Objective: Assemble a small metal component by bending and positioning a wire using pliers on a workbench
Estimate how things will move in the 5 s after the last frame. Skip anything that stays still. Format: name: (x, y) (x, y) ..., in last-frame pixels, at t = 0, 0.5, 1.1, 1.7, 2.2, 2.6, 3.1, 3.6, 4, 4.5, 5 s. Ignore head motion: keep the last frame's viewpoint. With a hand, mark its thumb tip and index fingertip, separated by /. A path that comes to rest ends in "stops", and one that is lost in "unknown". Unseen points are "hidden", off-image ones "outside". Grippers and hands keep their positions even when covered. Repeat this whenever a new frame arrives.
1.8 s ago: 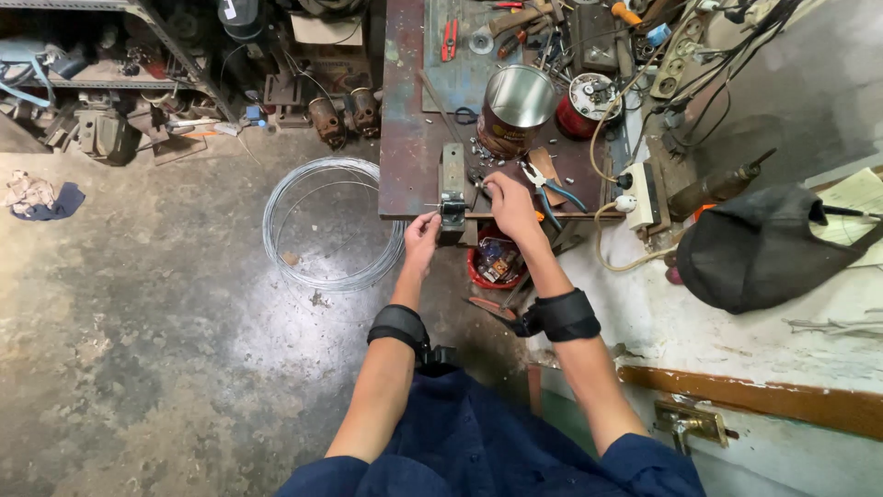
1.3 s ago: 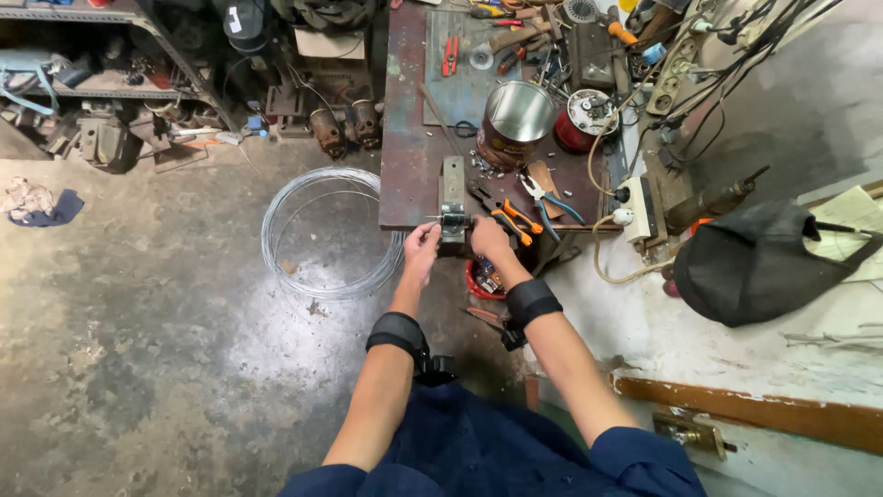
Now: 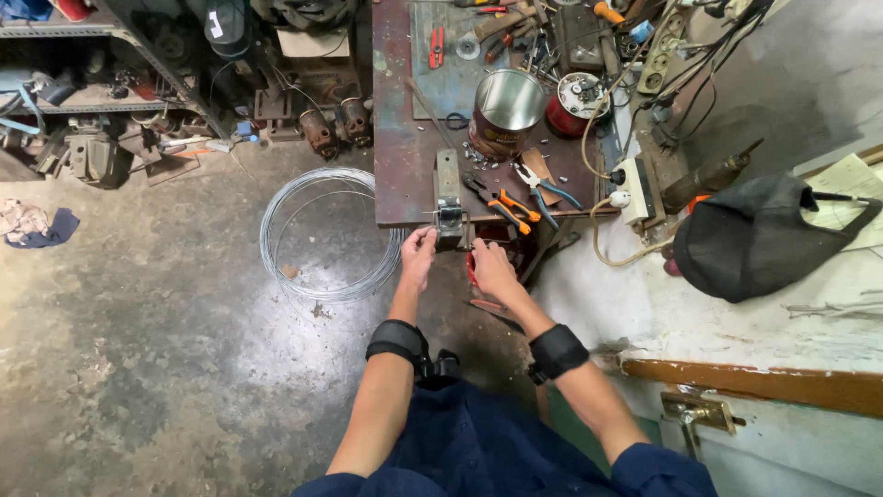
metal crank handle of the wire winder: (468, 235) (468, 192) (469, 237) (464, 206) (471, 227) (468, 214) (469, 241) (470, 201) (468, 232) (470, 208) (465, 244)
right hand: (473, 254)/(475, 248) (474, 174)/(474, 169) (478, 247)/(477, 243) (466, 192)/(468, 194) (482, 224)/(483, 229) (471, 204)/(471, 205) (476, 244)/(481, 254) (476, 166)/(481, 182) (469, 227)/(473, 232) (478, 187)/(479, 202) (466, 242)/(467, 249)

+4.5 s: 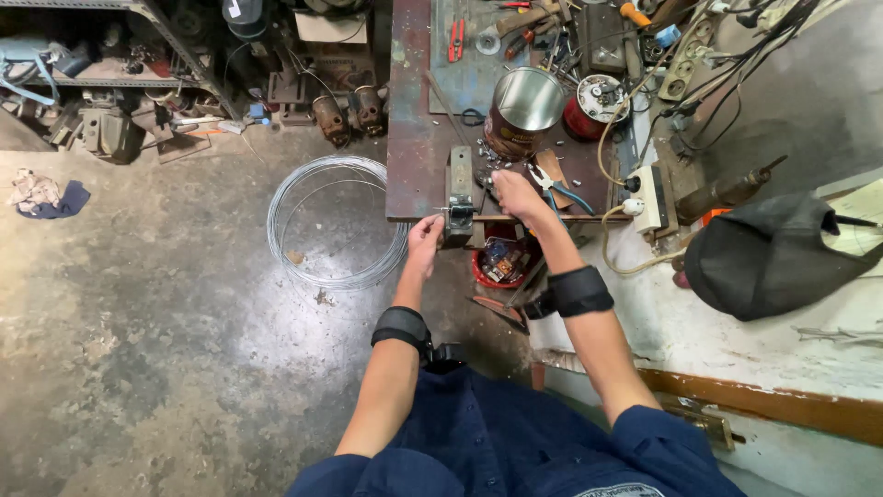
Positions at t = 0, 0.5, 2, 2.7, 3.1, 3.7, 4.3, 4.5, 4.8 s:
metal crank handle of the wire winder: (484, 196) (476, 232) (475, 226) (471, 223) (471, 228) (478, 194) (473, 208) (473, 211) (476, 219)
right hand: (493, 174)/(494, 190) (478, 231)/(478, 237) (478, 232)/(481, 234) (474, 230)/(477, 234) (478, 234)/(480, 245) (487, 165)/(489, 178) (474, 210)/(475, 206) (469, 216)/(475, 211) (477, 216)/(480, 222)

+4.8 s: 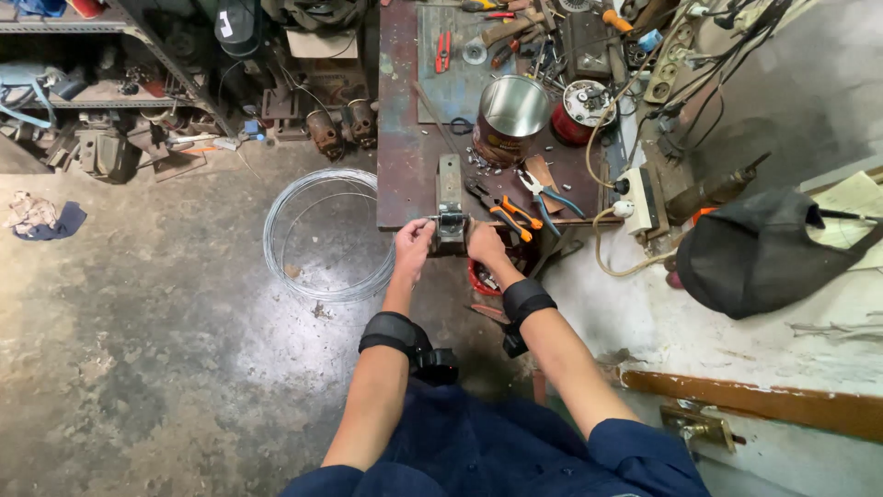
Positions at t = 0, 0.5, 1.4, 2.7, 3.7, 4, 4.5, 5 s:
metal crank handle of the wire winder: (468, 225) (465, 232) (464, 197) (465, 199) (470, 199) (467, 208) (468, 238) (469, 194)
right hand: (468, 222)/(472, 228) (471, 238)/(473, 249) (471, 168)/(474, 183) (469, 178)/(473, 186) (480, 172)/(481, 185) (469, 202)/(468, 196) (477, 245)/(478, 258) (475, 164)/(477, 176)

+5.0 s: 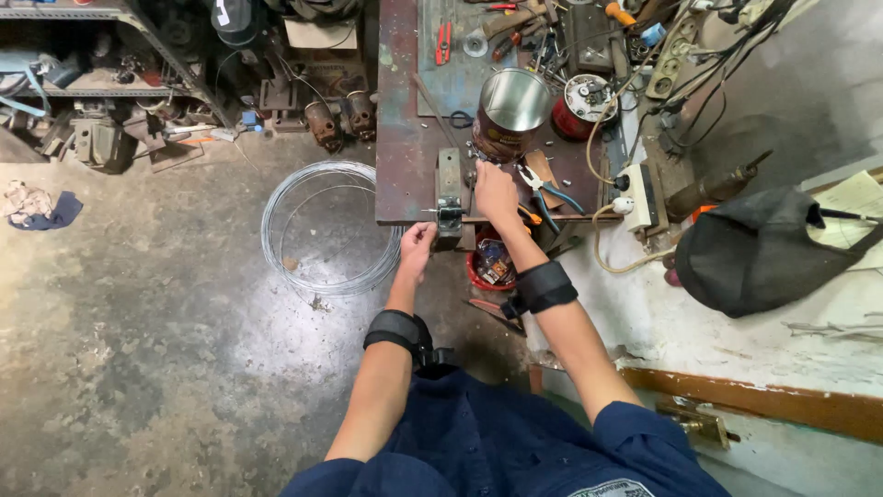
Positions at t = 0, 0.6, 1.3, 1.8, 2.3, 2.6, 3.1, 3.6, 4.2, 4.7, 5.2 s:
metal crank handle of the wire winder: (472, 193) (468, 235) (466, 216) (475, 208) (468, 229) (474, 223) (466, 214) (470, 216) (464, 231) (470, 215) (464, 218)
right hand: (478, 163)/(481, 175) (475, 243)/(475, 252) (464, 216)/(466, 212) (483, 194)/(486, 207) (469, 232)/(474, 242) (481, 218)/(484, 232) (465, 207)/(471, 217) (477, 202)/(483, 223) (465, 227)/(475, 242) (476, 195)/(484, 216) (465, 205)/(473, 222)

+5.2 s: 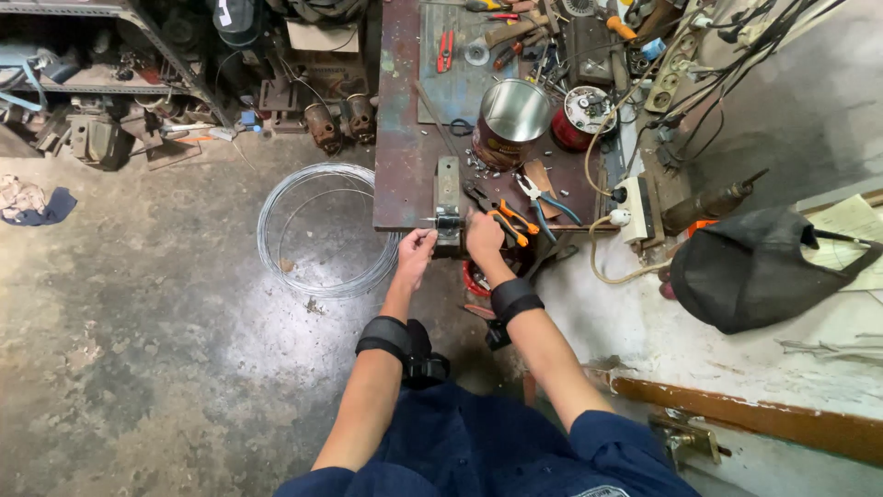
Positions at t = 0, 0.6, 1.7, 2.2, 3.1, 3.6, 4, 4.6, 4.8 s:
metal crank handle of the wire winder: (466, 220) (475, 222) (473, 223) (467, 212) (468, 202) (471, 229) (478, 193) (475, 230) (482, 211)
right hand: (468, 207)/(475, 224) (480, 209)/(487, 230) (482, 209)/(486, 230) (469, 199)/(475, 208) (471, 185)/(477, 190) (480, 231)/(482, 243) (486, 161)/(486, 178) (483, 235)/(484, 243) (493, 194)/(492, 205)

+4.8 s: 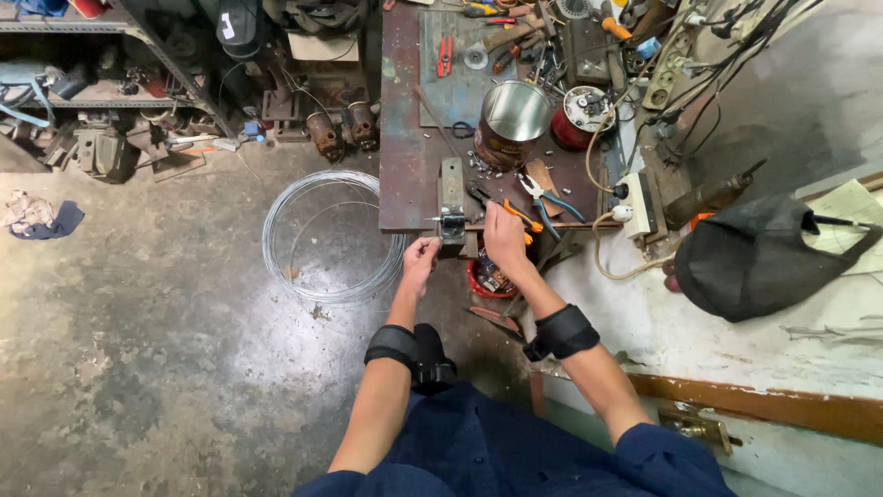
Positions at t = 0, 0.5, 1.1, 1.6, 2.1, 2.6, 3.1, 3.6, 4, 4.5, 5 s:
metal crank handle of the wire winder: (479, 221) (467, 219) (472, 203) (467, 237) (473, 198) (470, 237) (477, 204) (470, 231) (476, 232) (474, 208) (475, 208)
left hand: (438, 240)/(439, 243) (434, 241)/(435, 244) (433, 241)/(435, 245) (434, 239)/(436, 243) (433, 238)/(434, 242) (435, 236)/(435, 238) (436, 236)/(437, 239) (435, 234)/(437, 236) (436, 230)/(438, 234) (434, 229)/(437, 229) (435, 229)/(435, 223)
right hand: (489, 204)/(489, 215) (468, 209)/(474, 220) (481, 176)/(484, 193) (475, 242)/(478, 251) (481, 172)/(482, 183) (479, 245)/(481, 254) (488, 170)/(489, 185) (474, 224)/(482, 238) (485, 232)/(491, 249) (484, 176)/(488, 197) (485, 175)/(488, 195)

